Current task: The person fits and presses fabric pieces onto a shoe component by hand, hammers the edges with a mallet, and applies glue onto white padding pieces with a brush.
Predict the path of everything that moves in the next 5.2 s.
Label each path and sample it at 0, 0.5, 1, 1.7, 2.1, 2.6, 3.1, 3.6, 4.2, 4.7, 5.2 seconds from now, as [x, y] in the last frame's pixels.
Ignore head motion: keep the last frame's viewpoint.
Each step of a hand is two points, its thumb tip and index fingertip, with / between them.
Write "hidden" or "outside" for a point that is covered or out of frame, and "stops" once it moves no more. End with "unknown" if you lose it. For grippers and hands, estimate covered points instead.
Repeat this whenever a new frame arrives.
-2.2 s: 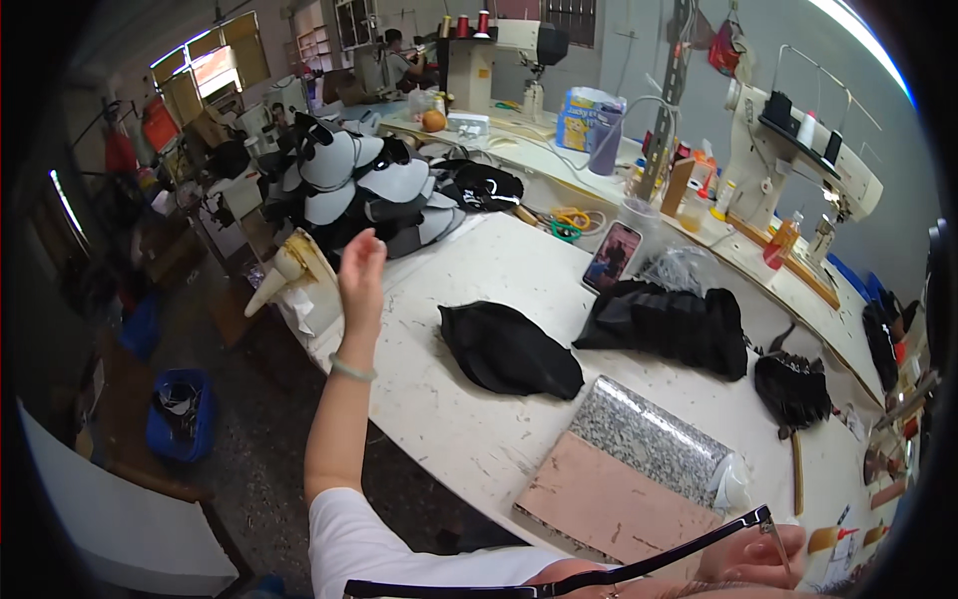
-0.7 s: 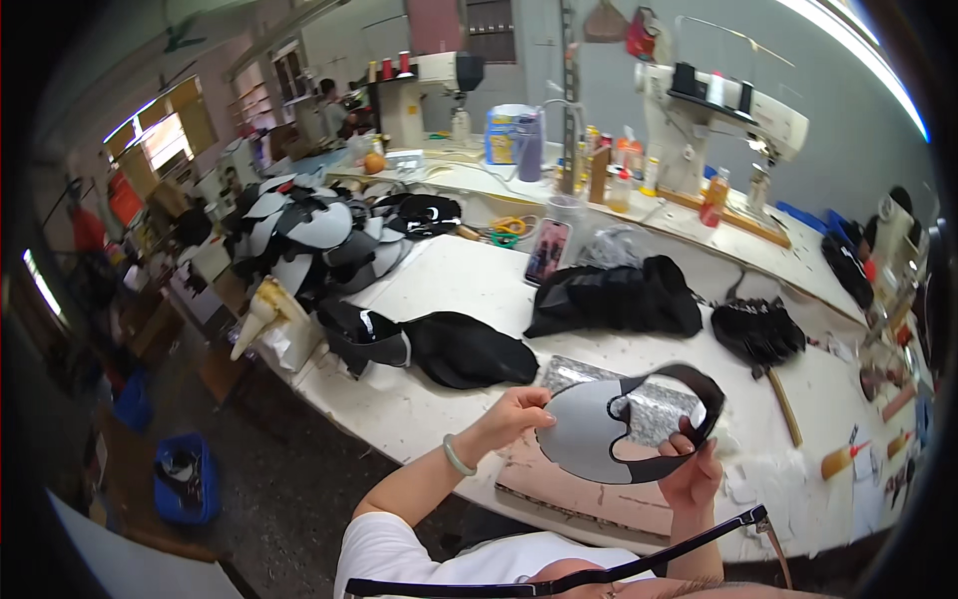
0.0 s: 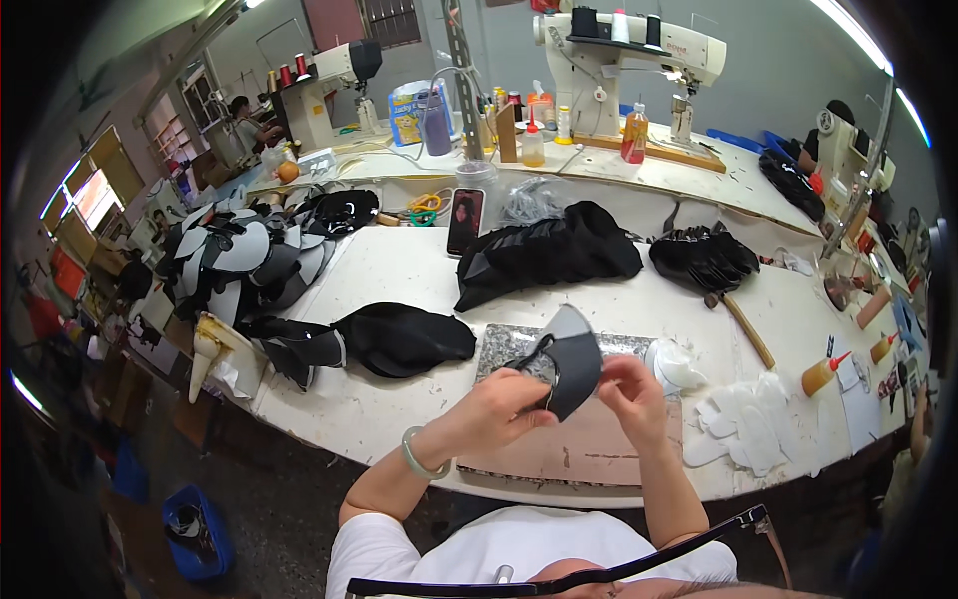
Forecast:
grey and black shoe upper: [563, 359] [544, 398] [537, 398] [506, 410] [505, 413] [504, 411] [506, 409] [511, 414] [514, 409] [514, 389] [502, 393]
left hand: [553, 429]/[547, 409] [519, 450]/[502, 420] [545, 436]/[547, 399] [533, 439]/[524, 411] [529, 435]/[519, 405] [519, 428]/[518, 412] [503, 398]/[514, 401] [499, 398]/[521, 396] [502, 421]/[520, 404] [542, 426]/[529, 398] [524, 411]/[507, 390]
right hand: [598, 421]/[601, 380] [556, 441]/[561, 426] [563, 439]/[566, 423] [551, 438]/[541, 430] [546, 434]/[538, 428] [538, 440]/[535, 434] [541, 439]/[541, 438] [545, 449]/[551, 446] [547, 435]/[549, 431] [547, 399]/[542, 399] [546, 411]/[540, 405]

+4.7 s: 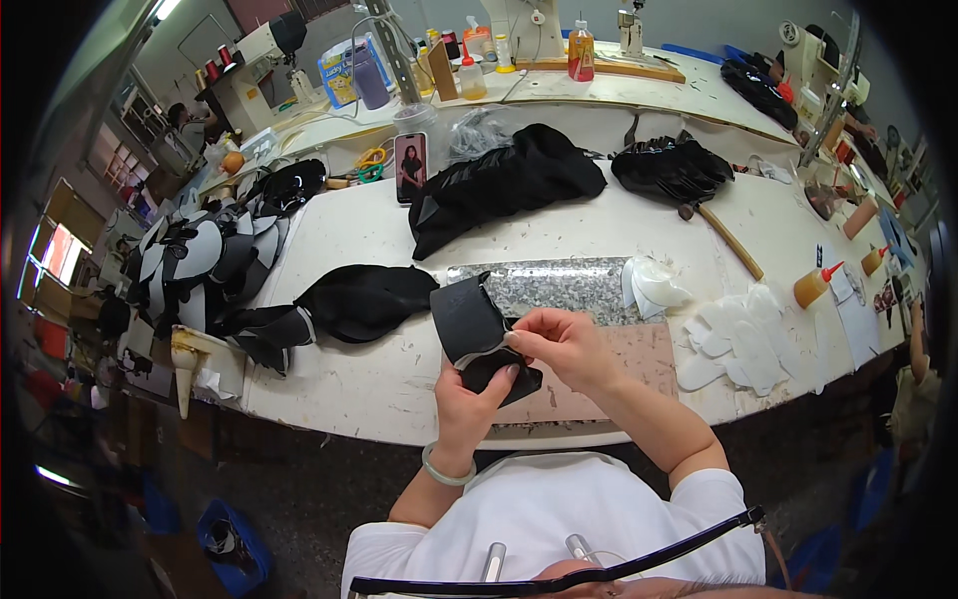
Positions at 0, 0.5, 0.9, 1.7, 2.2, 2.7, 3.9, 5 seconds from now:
grey and black shoe upper: [479, 332] [468, 339] [466, 342] [471, 363] [474, 367] [474, 359] [477, 357] [490, 373]
left hand: [515, 369]/[497, 340] [494, 354]/[473, 334] [492, 360]/[474, 339] [479, 357]/[480, 350] [483, 363]/[489, 361] [465, 349]/[492, 341] [474, 365]/[484, 344] [506, 379]/[515, 375]
right hand: [514, 338]/[510, 339] [516, 351]/[511, 345] [514, 360]/[510, 358] [517, 366]/[513, 359] [516, 366]/[512, 359] [515, 377]/[513, 363] [519, 380]/[511, 380] [531, 376]/[526, 387]

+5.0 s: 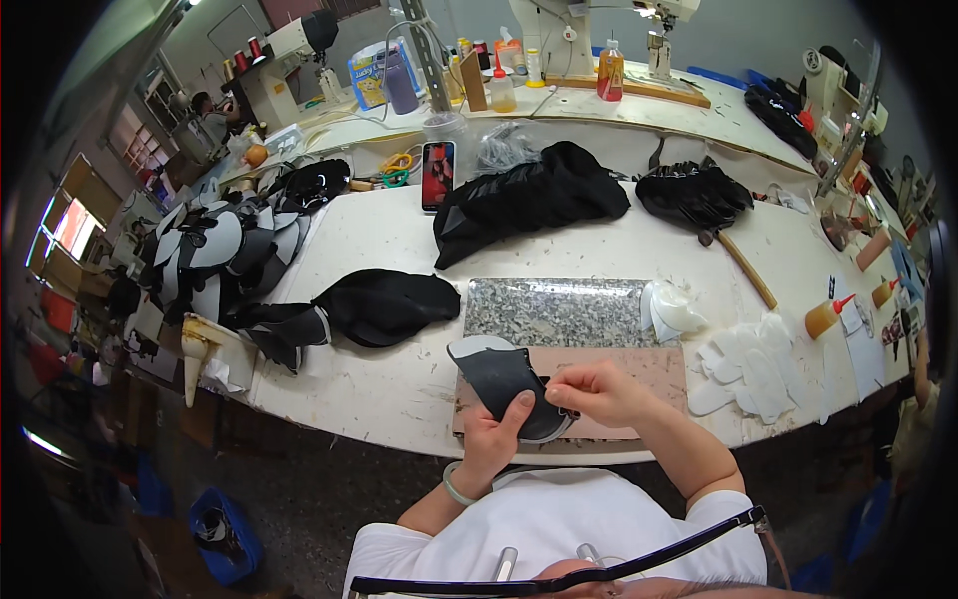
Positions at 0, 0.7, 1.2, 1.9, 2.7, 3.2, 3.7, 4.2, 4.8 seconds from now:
grey and black shoe upper: [509, 386] [506, 380] [517, 385] [518, 416] [559, 448] [606, 355] [538, 337] [529, 345] [529, 345]
stack of white toe padding pieces: [672, 310] [672, 310] [672, 310] [672, 310] [672, 310] [672, 310] [652, 306] [649, 345] [678, 352]
left hand: [524, 394]/[533, 390] [516, 399]/[524, 388] [528, 438]/[525, 430] [535, 459]/[536, 454] [542, 470]/[551, 466] [555, 425]/[559, 423] [544, 405]/[565, 369] [626, 369]/[634, 358] [674, 373]/[680, 363]
right hand: [549, 392]/[543, 403] [556, 394]/[556, 391] [550, 450]/[546, 441] [562, 466]/[557, 461] [596, 460]/[586, 460] [694, 332]/[695, 295] [655, 315]/[674, 291] [667, 374]/[684, 341] [716, 379]/[716, 373]

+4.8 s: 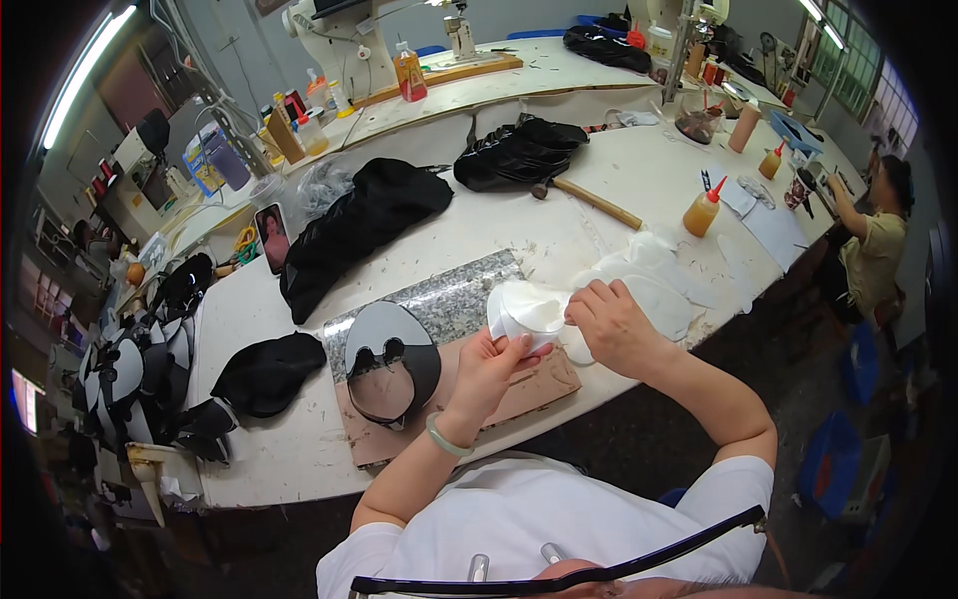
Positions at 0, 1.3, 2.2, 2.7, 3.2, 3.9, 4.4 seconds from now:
grey and black shoe upper: [391, 361] [391, 361] [391, 361] [391, 361] [388, 365] [392, 366] [400, 404]
stack of white toe padding pieces: [524, 316] [505, 316] stops
white half-moon toe padding piece: hidden [518, 318] [386, 324] [387, 327] [383, 326] [387, 319] [389, 363]
left hand: [526, 337]/[534, 325] [489, 362]/[479, 349] [369, 325]/[358, 312] [371, 329]/[356, 316] [365, 346]/[351, 338] [382, 331]/[365, 307] [385, 383]/[367, 351]
right hand: [579, 325]/[576, 319] [543, 314]/[508, 282] [391, 314]/[401, 312] [394, 320]/[406, 308] [412, 329]/[424, 317] [406, 337]/[407, 302] [409, 363]/[393, 328]

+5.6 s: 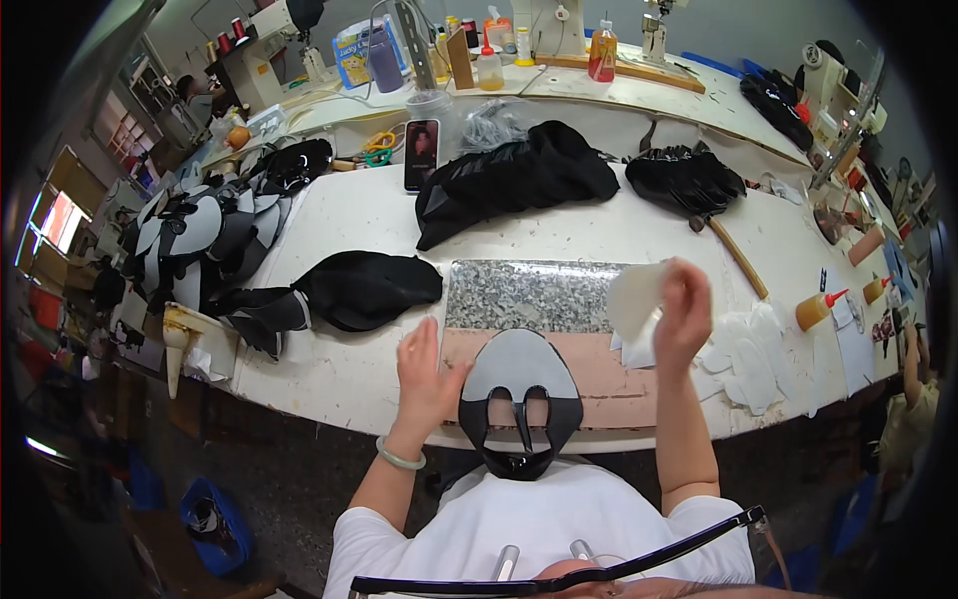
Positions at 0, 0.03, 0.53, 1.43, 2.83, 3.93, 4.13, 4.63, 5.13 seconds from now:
grey and black shoe upper: [519, 401] [519, 401] [519, 401] [519, 401] [547, 372] [532, 339] stops
white half-moon toe padding piece: [636, 298] [630, 295] [529, 371] [518, 356] [528, 314] [513, 302] stops
left hand: [476, 369]/[466, 345] [475, 360]/[466, 337] [512, 370]/[516, 363] [503, 355]/[491, 338] [520, 295]/[521, 288] [725, 340]/[725, 314] [739, 329]/[732, 322] [742, 316]/[738, 319] [731, 377]/[745, 356]
right hand: [676, 272]/[678, 262] [650, 289]/[653, 277] [551, 363]/[550, 354] [540, 348]/[552, 341] [593, 328]/[600, 311] [747, 356]/[753, 350] [733, 365]/[745, 356] [744, 357]/[754, 355] [770, 357]/[779, 346]

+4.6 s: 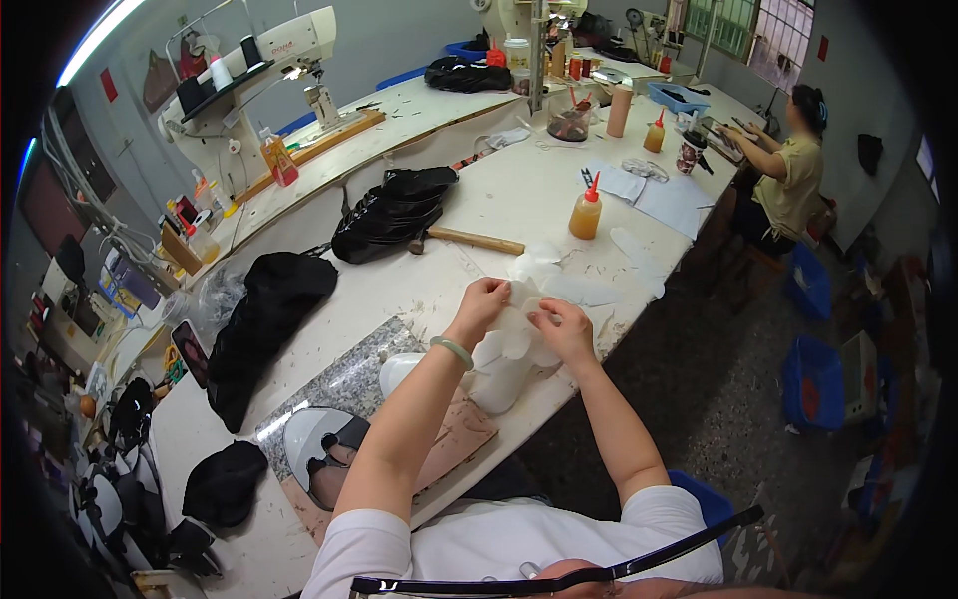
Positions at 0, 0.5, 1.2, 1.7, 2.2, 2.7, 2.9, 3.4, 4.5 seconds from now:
grey and black shoe upper: [326, 454] [326, 454] [326, 454] [326, 454] [326, 454] [326, 451] [332, 444] [322, 428] [319, 431]
long white heel padding piece: hidden hidden hidden [634, 288] [434, 377] [405, 420] [395, 441] [358, 448] [360, 466]
left hand: [507, 286]/[509, 290] [542, 339]/[540, 312] [543, 337]/[539, 321] [543, 298]/[541, 291] [434, 403]/[446, 397] [368, 495]/[359, 478] [368, 479]/[365, 471] [325, 456]/[336, 443] [348, 481]/[337, 452]
right hand: [537, 315]/[548, 304] [571, 289]/[571, 273] [565, 287]/[566, 282] [662, 252]/[652, 229] [499, 370]/[474, 345] [407, 416]/[401, 394] [396, 433]/[387, 410] [354, 438]/[354, 423] [360, 461]/[359, 447]

